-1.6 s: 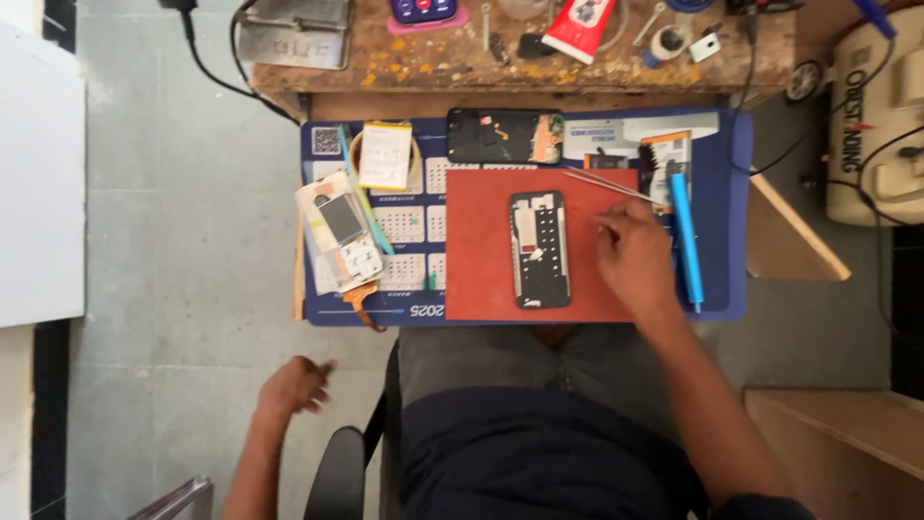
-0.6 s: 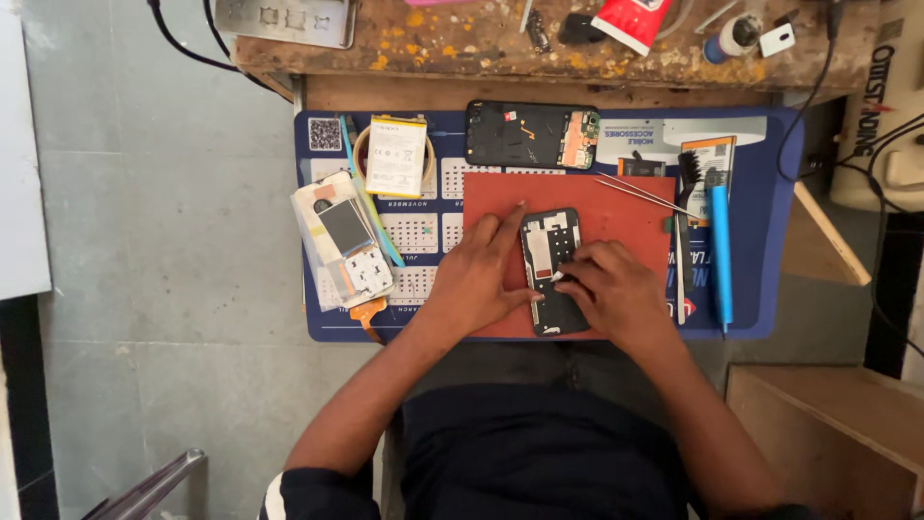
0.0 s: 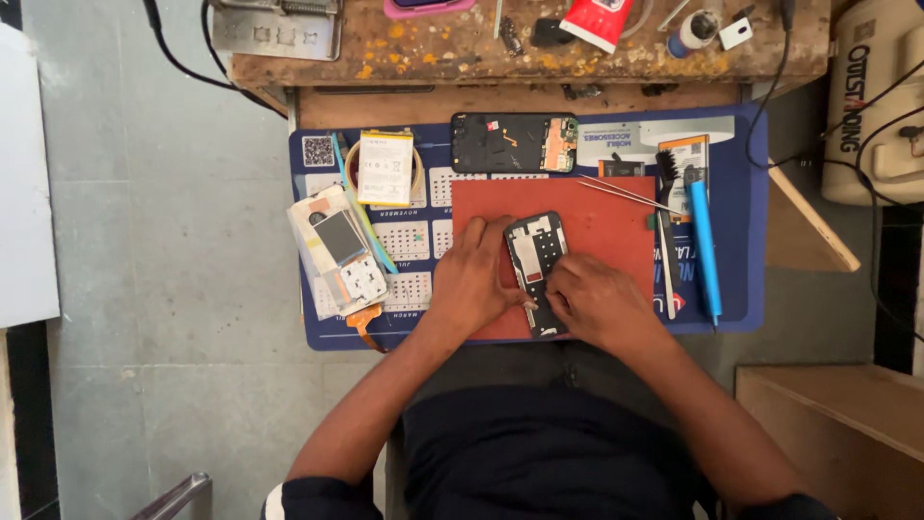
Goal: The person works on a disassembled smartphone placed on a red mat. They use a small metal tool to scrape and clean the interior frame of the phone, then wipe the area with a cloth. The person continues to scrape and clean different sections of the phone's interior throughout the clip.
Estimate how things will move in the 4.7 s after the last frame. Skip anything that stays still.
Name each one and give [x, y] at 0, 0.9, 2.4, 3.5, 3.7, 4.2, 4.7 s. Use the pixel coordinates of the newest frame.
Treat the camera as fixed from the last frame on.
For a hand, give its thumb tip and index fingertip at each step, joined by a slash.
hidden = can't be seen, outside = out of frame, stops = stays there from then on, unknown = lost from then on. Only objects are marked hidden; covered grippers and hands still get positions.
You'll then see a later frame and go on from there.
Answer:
black phone mid-frame: [541, 276] [560, 284] [563, 235] [548, 270] stops
small metal scraper blade: hidden hidden hidden [545, 246] [529, 237] [524, 233] [521, 233]
left hand: [528, 302]/[510, 221] [547, 312]/[520, 236] [518, 206]/[522, 187] [461, 205]/[548, 182] [456, 209]/[549, 186] [455, 214]/[544, 185] [453, 216]/[543, 187]
right hand: [551, 295]/[557, 291] [633, 257]/[607, 199] [623, 254]/[617, 247] [551, 248]/[546, 237] [537, 241]/[535, 229] [529, 234]/[527, 221] [526, 236]/[526, 221]

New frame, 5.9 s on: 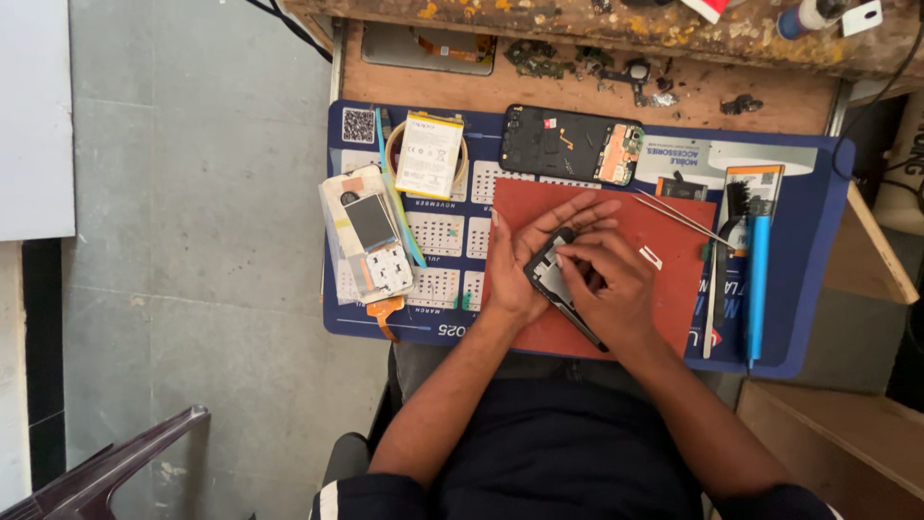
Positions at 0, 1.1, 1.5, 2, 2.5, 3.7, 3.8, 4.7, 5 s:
black phone mid-frame: [575, 287] [583, 286] [583, 286] [585, 285] [586, 284] [581, 289] [576, 291] [684, 230] [710, 268]
small metal scraper blade: [556, 251] hidden hidden hidden hidden [654, 264] hidden hidden hidden
left hand: [488, 210]/[592, 194] [485, 220]/[581, 184] [486, 220]/[585, 187] [484, 218]/[589, 186] [486, 215]/[590, 184] [471, 219]/[557, 201] [464, 222]/[547, 201] [563, 250]/[541, 198] [640, 298]/[636, 234]
right hand: [561, 259]/[564, 245] [536, 275]/[545, 266] [536, 276]/[544, 267] [535, 280]/[543, 272] [541, 272]/[548, 265] [653, 274]/[643, 257] [633, 296]/[624, 281] [716, 274]/[728, 276] [700, 293]/[694, 284]

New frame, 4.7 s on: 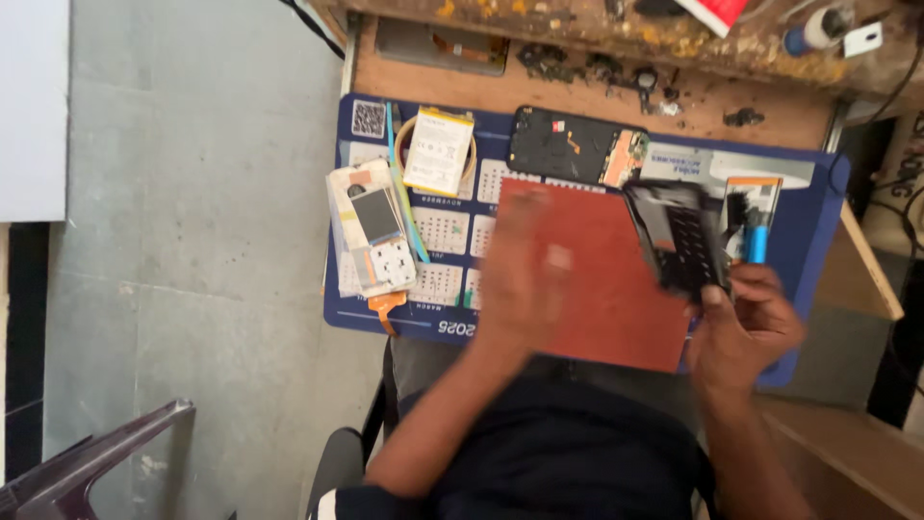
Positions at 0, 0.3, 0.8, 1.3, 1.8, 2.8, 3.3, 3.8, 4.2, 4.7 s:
black phone mid-frame: [677, 240] [701, 278] [716, 286] [756, 380] [574, 304] [584, 285] stops
small metal scraper blade: hidden hidden hidden hidden [637, 322] [671, 308] [690, 300] [636, 275] [646, 261] [642, 258]
left hand: [560, 252]/[540, 200] [632, 305]/[630, 242] [538, 276]/[539, 239] [489, 305]/[482, 276] [495, 290]/[489, 269] [562, 349]/[600, 273] [574, 312]/[614, 287] [518, 347]/[546, 323] [461, 417]/[464, 371] [434, 400]/[408, 366]
right hand: [706, 284]/[718, 286] [691, 302]/[685, 293] [690, 305]/[687, 288] [719, 333]/[723, 350] [620, 323]/[624, 308] [685, 290]/[690, 273] [686, 293]/[683, 283] [639, 279]/[638, 261] [659, 277]/[659, 255] [649, 270]/[644, 253]

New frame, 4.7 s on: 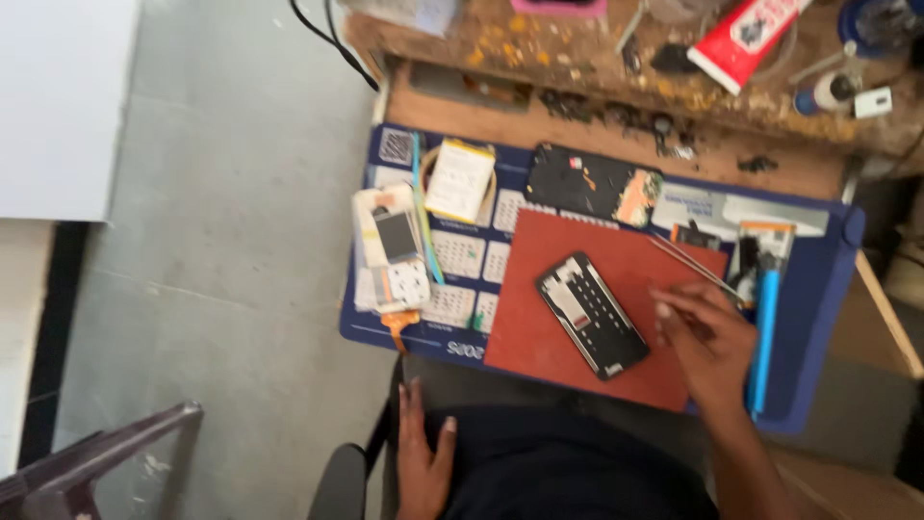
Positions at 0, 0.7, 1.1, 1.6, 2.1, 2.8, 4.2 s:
small metal scraper blade: [657, 298] [577, 285] [565, 284] [563, 289] stops
left hand: [442, 422]/[419, 385] [600, 393]/[599, 328] [609, 404]/[605, 335] stops
right hand: [663, 310]/[659, 292] [587, 284]/[583, 272] [570, 281]/[573, 273] [571, 289]/[572, 282] stops

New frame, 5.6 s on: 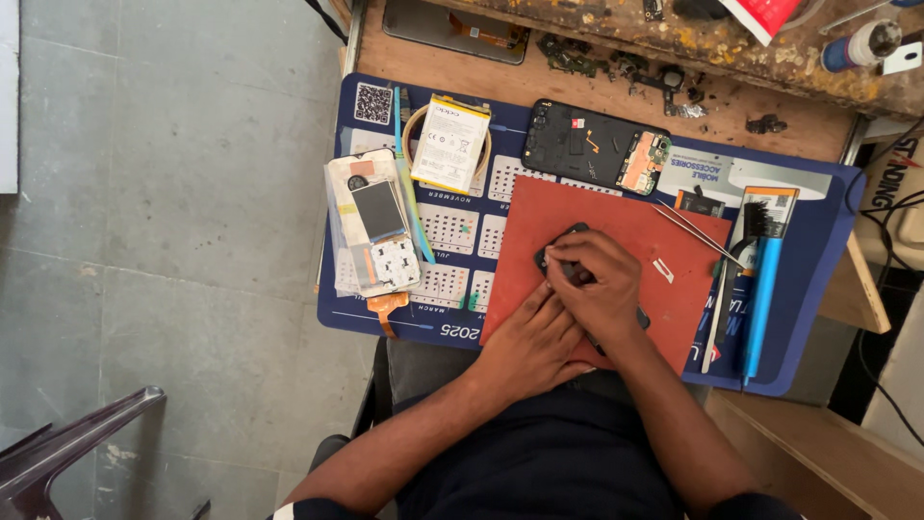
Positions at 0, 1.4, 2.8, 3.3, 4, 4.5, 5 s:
small metal scraper blade: [546, 257] [544, 258] [545, 260] [544, 259] [546, 261] [616, 239] [706, 257]
right hand: [549, 257]/[553, 250] [550, 257]/[555, 251] [551, 258]/[558, 253] [549, 257]/[556, 255] [554, 258]/[561, 253] [624, 235]/[632, 228] [710, 261]/[717, 256]

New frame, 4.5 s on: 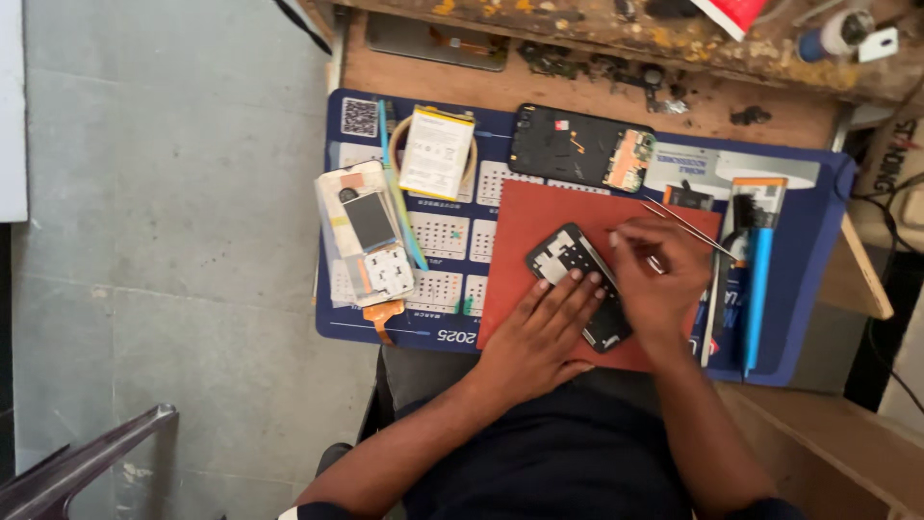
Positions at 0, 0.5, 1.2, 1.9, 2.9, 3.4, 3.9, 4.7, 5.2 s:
small metal scraper blade: [611, 235] [702, 249] [665, 250] [579, 220] [574, 234] [585, 227] [576, 235] [554, 247] [532, 264]
left hand: [593, 368]/[593, 291] [590, 368]/[594, 292] [592, 369]/[596, 292] [595, 370]/[598, 291] [598, 370]/[598, 295] [597, 369]/[597, 294] [596, 369]/[597, 296] [594, 371]/[590, 307] [592, 371]/[587, 310]
right hand: [619, 232]/[626, 224] [706, 253]/[713, 248] [659, 251]/[662, 221] [583, 215]/[584, 205] [578, 230]/[583, 224] [583, 222]/[588, 223] [578, 228]/[584, 227] [555, 245]/[564, 247] [532, 262]/[542, 260]

